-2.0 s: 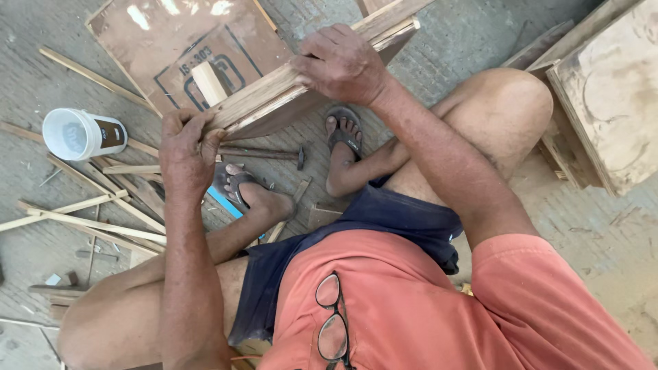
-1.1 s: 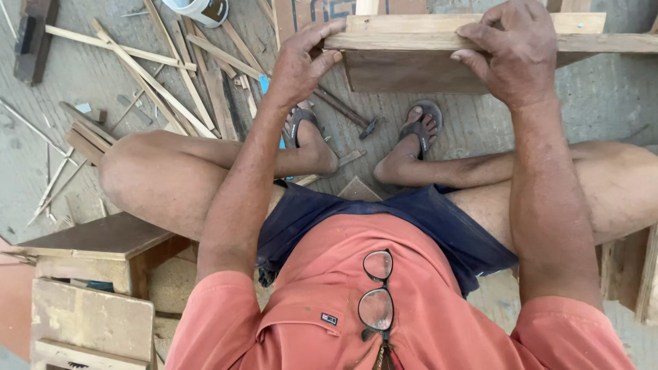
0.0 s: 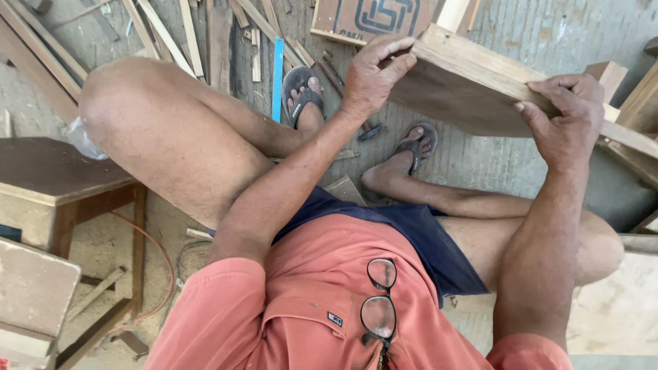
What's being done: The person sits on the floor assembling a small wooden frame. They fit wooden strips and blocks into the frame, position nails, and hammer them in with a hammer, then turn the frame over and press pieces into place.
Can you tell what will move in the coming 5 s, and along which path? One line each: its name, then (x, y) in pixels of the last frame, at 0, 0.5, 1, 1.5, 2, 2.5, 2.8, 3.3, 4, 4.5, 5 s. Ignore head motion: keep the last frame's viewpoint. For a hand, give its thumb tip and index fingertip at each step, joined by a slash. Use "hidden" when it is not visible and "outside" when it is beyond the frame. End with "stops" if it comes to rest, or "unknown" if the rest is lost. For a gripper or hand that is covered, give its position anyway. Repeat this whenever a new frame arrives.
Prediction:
wooden frame with plywood panel: (488, 87) (478, 76) (465, 70) (463, 67) (475, 72) (481, 80) (479, 82) (478, 83) (497, 91) (469, 76) (458, 68)
left hand: (412, 61)/(410, 42) (415, 58)/(411, 33) (401, 50)/(401, 34) (399, 46)/(399, 33) (408, 49)/(408, 26) (405, 54)/(415, 41) (404, 57)/(412, 45) (403, 61)/(410, 42) (410, 63)/(414, 39) (408, 73)/(410, 31) (405, 52)/(406, 33)
right hand: (518, 116)/(534, 93) (518, 112)/(534, 84) (500, 99)/(519, 75) (499, 98)/(518, 74) (508, 103)/(521, 81) (513, 113)/(521, 93) (508, 113)/(519, 94) (506, 114)/(517, 97) (459, 76)/(461, 68) (467, 67)/(466, 59) (460, 75)/(462, 64)

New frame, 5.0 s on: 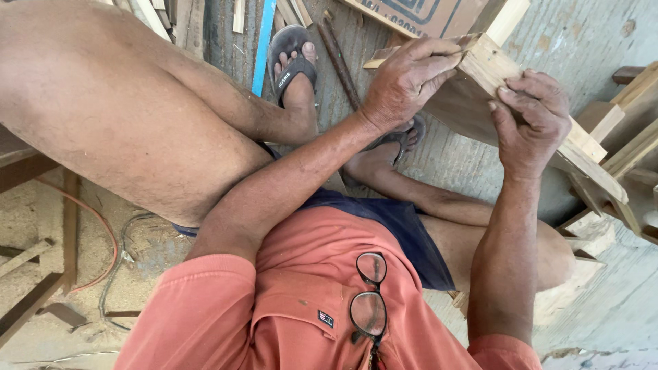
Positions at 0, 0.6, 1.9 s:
right hand: (491, 103)/(500, 96) (492, 102)/(501, 96) (503, 117)/(508, 108)

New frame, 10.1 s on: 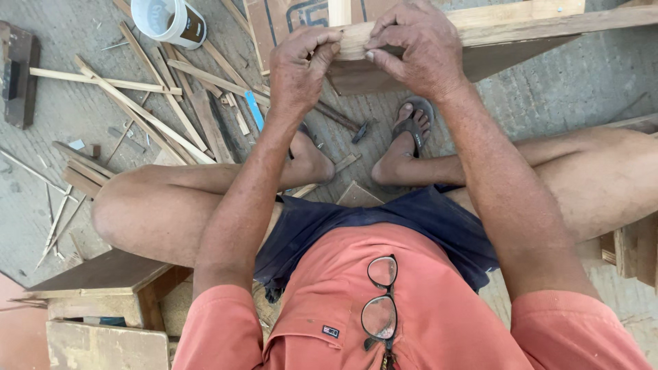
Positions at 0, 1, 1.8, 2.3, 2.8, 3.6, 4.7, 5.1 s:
wooden frame with plywood panel: (458, 43) (448, 38) (437, 37) hidden hidden (436, 15) (455, 30) (454, 29)
hammer with wooden handle: (334, 115) (334, 115) (334, 115) (334, 115) (334, 115) (325, 150) (301, 79) (304, 80)
right hand: (373, 56)/(377, 50) (350, 44)/(358, 38) (350, 45)/(352, 31) unknown

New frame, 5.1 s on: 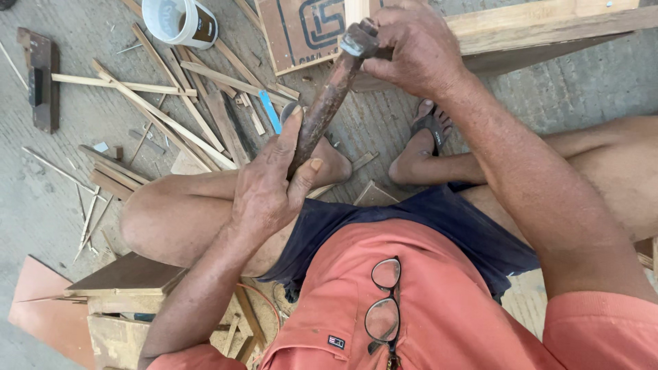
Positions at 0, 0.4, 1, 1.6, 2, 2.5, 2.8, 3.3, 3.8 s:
hammer with wooden handle: (327, 103) (317, 105) (319, 109) (327, 100) (302, 126) (306, 113) (222, 142) (316, 103) (331, 132)
left hand: (317, 160)/(294, 106) (314, 152)/(290, 106) (314, 155)/(292, 111) (315, 169)/(291, 118) (308, 188)/(275, 129) (310, 175)/(284, 114) (299, 186)/(276, 137) (310, 161)/(286, 111) (337, 158)/(318, 130)
right hand: (366, 66)/(366, 52) (366, 62)/(368, 54) (373, 21)/outside (374, 12)/(385, 4) (375, 16)/outside (377, 15)/outside (377, 16)/outside stops

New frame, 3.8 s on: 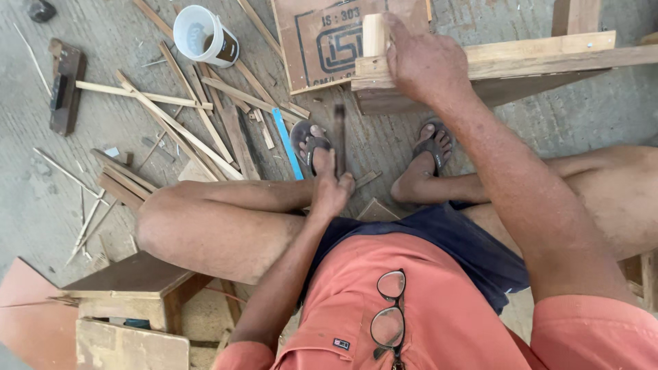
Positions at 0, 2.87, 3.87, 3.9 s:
wooden frame with plywood panel: (478, 74) (427, 47) (488, 83) (491, 84)
hammer with wooden handle: (339, 152) (353, 134) stops
right hand: (394, 49)/(395, 12) (429, 42)/(441, 25) (451, 94)/(453, 72) (451, 94)/(453, 74)

